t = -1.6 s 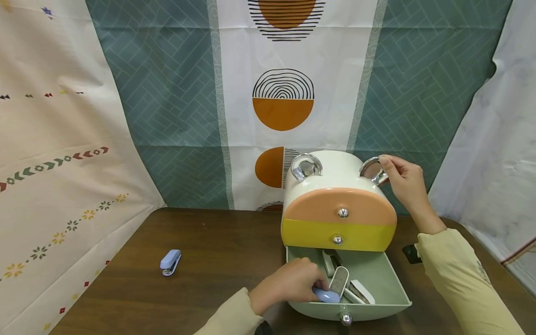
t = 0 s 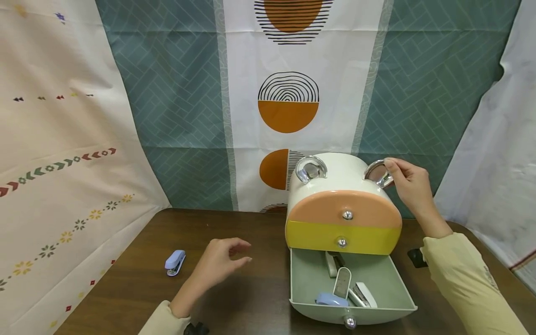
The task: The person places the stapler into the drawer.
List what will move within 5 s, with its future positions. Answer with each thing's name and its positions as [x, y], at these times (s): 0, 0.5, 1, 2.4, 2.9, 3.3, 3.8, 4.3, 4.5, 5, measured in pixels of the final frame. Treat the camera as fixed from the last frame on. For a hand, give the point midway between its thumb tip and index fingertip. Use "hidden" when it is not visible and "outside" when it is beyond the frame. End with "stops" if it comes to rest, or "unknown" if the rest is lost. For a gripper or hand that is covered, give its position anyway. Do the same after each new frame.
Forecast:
small blue stapler: [175, 262] [175, 262] [175, 261] [215, 240] [260, 250] [289, 263] [312, 275] [318, 288] [324, 291] [328, 292]
left hand: [248, 255] [189, 251] [173, 260] [212, 240] [258, 253] [287, 265] [312, 276] [314, 293] [319, 295] [324, 294]

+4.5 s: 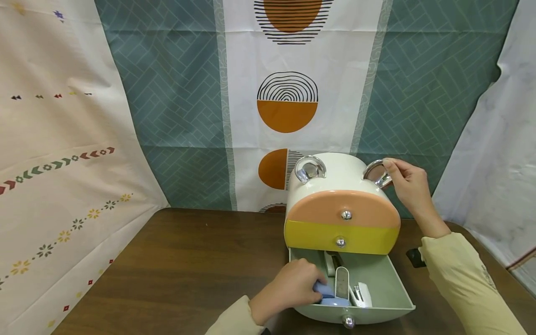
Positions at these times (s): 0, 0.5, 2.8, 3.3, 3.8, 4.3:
small blue stapler: [323, 290] [327, 291] [322, 292] [322, 292] [321, 287] [320, 274]
green drawer with silver knob: [350, 291] [350, 291] [350, 291] [350, 292] [349, 287] [346, 278]
left hand: [318, 294] [323, 293] [346, 334] [349, 331] [346, 323] [339, 305]

